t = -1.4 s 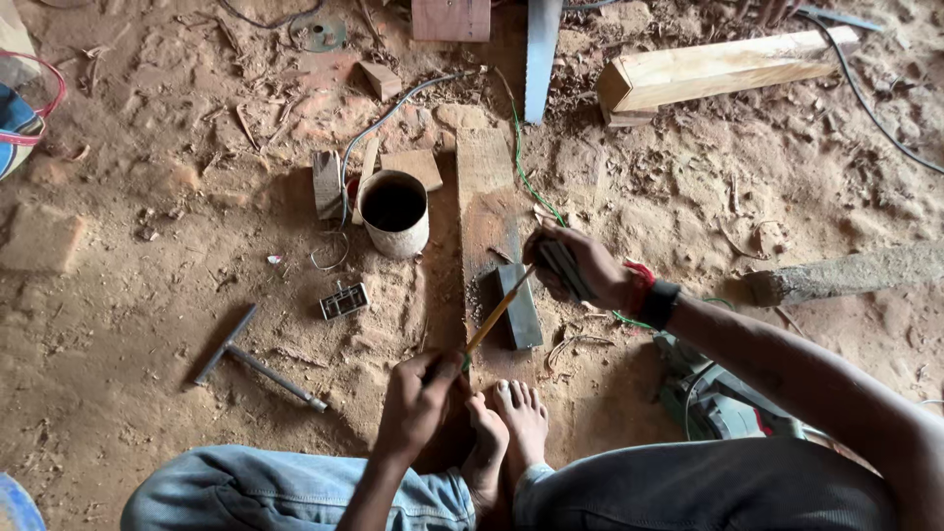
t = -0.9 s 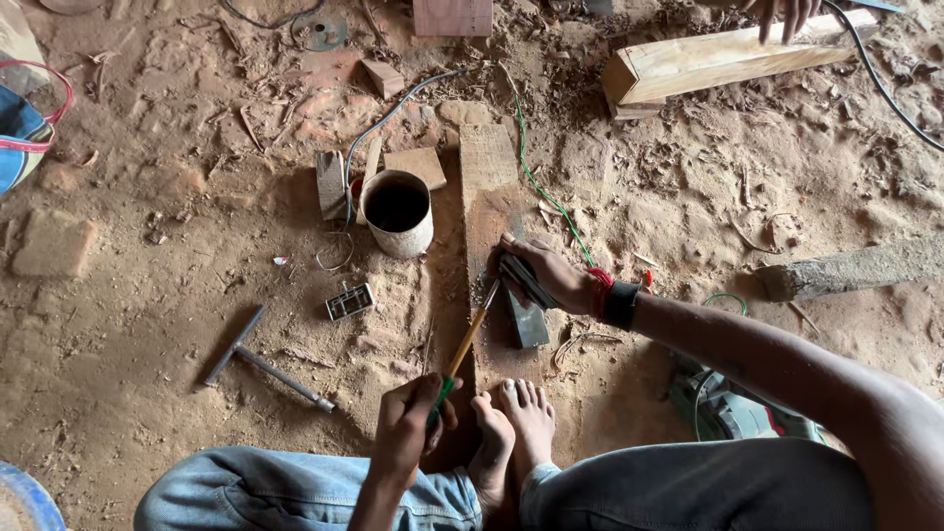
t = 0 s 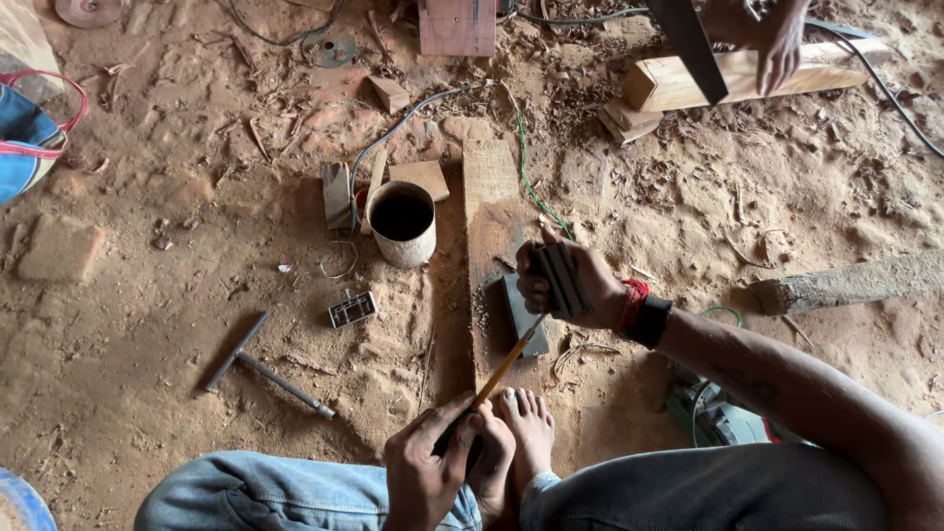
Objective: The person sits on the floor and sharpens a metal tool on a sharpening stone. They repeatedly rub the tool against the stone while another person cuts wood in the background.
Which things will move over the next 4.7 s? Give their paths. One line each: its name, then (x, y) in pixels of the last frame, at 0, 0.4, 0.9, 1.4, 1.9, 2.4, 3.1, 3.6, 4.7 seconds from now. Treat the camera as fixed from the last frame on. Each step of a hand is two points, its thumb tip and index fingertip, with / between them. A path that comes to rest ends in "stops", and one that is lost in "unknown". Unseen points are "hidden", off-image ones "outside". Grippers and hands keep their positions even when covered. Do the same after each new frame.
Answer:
screwdriver with yellow shaft and green handle: (491, 382) (492, 383) (494, 380) (500, 401) (484, 365) (479, 384) (494, 381) (479, 313) (481, 289)
black planer blade sharpening holder: (561, 280) (566, 284) (555, 294) (556, 299) (566, 280) (551, 289) (562, 288) (563, 295) (549, 316)
left hand: (460, 424)/(443, 412) (462, 426)/(459, 404) (465, 417)/(467, 399) (475, 426)/(481, 412) (448, 408)/(452, 372) (448, 415)/(459, 412) (477, 411)/(481, 413) (525, 370)/(503, 369) (543, 334)/(521, 325)
right hand: (545, 233)/(529, 270) (549, 232)/(536, 274) (541, 248)/(530, 286) (539, 253)/(525, 289) (550, 236)/(541, 275) (540, 245)/(526, 284) (550, 243)/(531, 273) (561, 249)/(541, 274) (536, 274)/(531, 294)

